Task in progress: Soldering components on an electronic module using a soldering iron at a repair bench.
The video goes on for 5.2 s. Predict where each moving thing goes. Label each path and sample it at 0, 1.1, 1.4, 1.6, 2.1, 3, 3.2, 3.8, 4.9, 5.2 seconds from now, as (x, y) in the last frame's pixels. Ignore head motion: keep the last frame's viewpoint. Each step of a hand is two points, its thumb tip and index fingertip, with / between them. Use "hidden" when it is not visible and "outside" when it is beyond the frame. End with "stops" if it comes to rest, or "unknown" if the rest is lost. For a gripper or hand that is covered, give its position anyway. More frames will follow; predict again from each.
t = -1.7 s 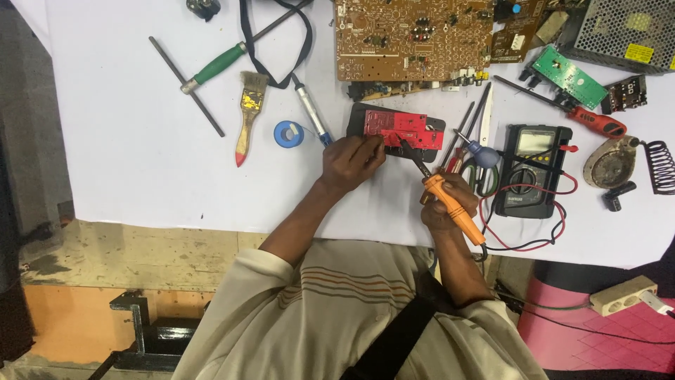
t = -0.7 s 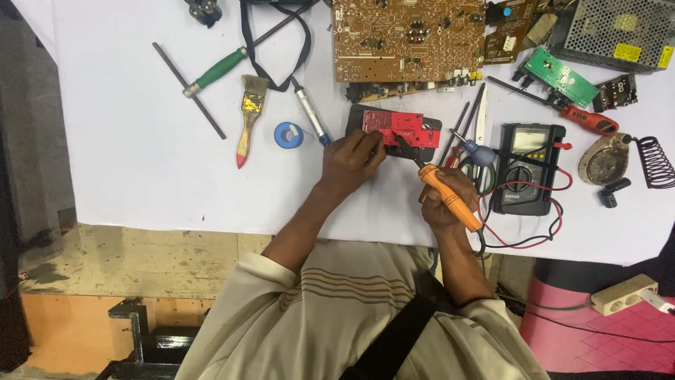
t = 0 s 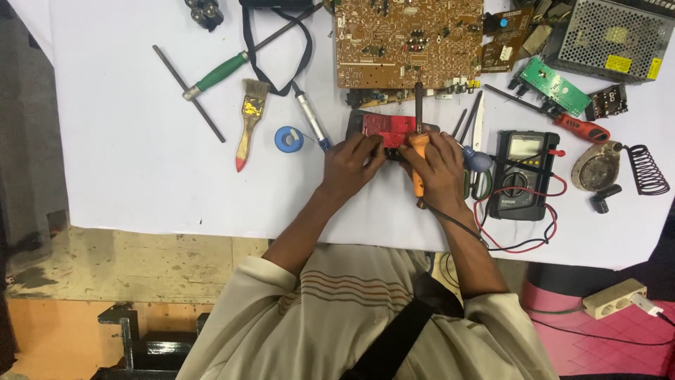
orange-handled soldering iron: (419, 150) (437, 188) (436, 190) (434, 191) (434, 186) (433, 187) (433, 188) (432, 190) (430, 185) (431, 183)
right hand: (402, 156)/(403, 145) (424, 187)/(438, 184) (424, 189)/(437, 183) (422, 195)/(435, 185) (423, 193)/(435, 181) (425, 192)/(435, 182) (425, 191)/(435, 184) (424, 192)/(432, 185) (423, 185)/(432, 181) (427, 183)/(433, 178)

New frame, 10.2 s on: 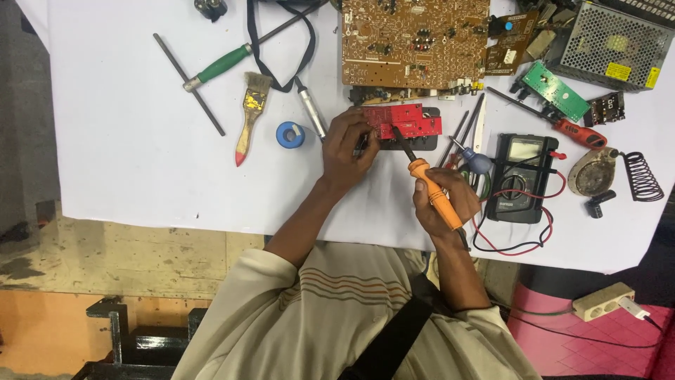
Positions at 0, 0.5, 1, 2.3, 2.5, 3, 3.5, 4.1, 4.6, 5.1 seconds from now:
orange-handled soldering iron: (427, 180) (426, 180) (426, 180) (427, 179) (430, 180) (433, 171) (428, 166) stops
right hand: (420, 178)/(426, 175) (417, 179)/(423, 176) (420, 179)/(427, 176) (422, 177)/(427, 175) (424, 178)/(429, 176) (427, 169)/(433, 166) (422, 163)/(427, 159) stops

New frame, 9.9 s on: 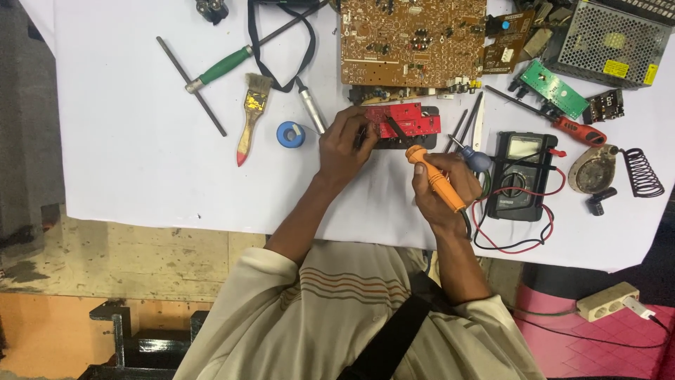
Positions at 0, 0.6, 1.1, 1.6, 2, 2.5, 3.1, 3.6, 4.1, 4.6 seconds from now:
orange-handled soldering iron: (425, 165) (425, 164) (424, 163) (449, 157) (639, 149) (470, 115) (444, 116) (453, 108) (459, 136) (443, 142)
right hand: (421, 162)/(427, 160) (420, 161)/(424, 158) (420, 160)/(425, 158) (443, 158)/(452, 153) (648, 189)/(667, 153) (490, 120)/(461, 105) (448, 121)/(441, 107) (453, 106)/(457, 98) (469, 143)/(466, 122) (449, 149)/(445, 131)

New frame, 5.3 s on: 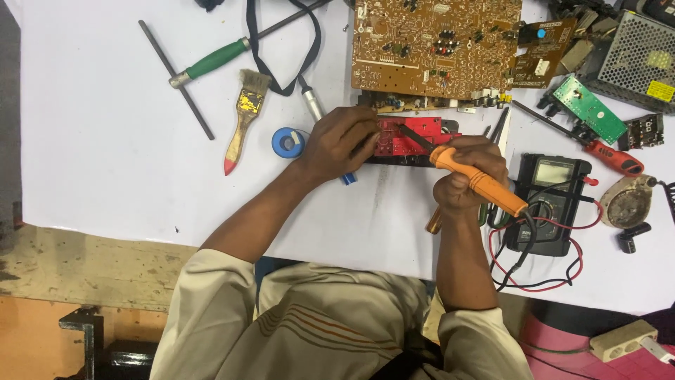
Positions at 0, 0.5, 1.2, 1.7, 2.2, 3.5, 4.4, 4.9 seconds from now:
orange-handled soldering iron: (460, 169) (466, 175) (461, 174) (458, 178) (458, 179) (451, 176) stops
right hand: (462, 183)/(459, 159) (469, 188)/(463, 168) (463, 185)/(458, 167) (458, 189)/(455, 171) (458, 187)/(456, 170) (452, 178)/(451, 168) (446, 192)/(449, 175) (449, 185)/(451, 173)

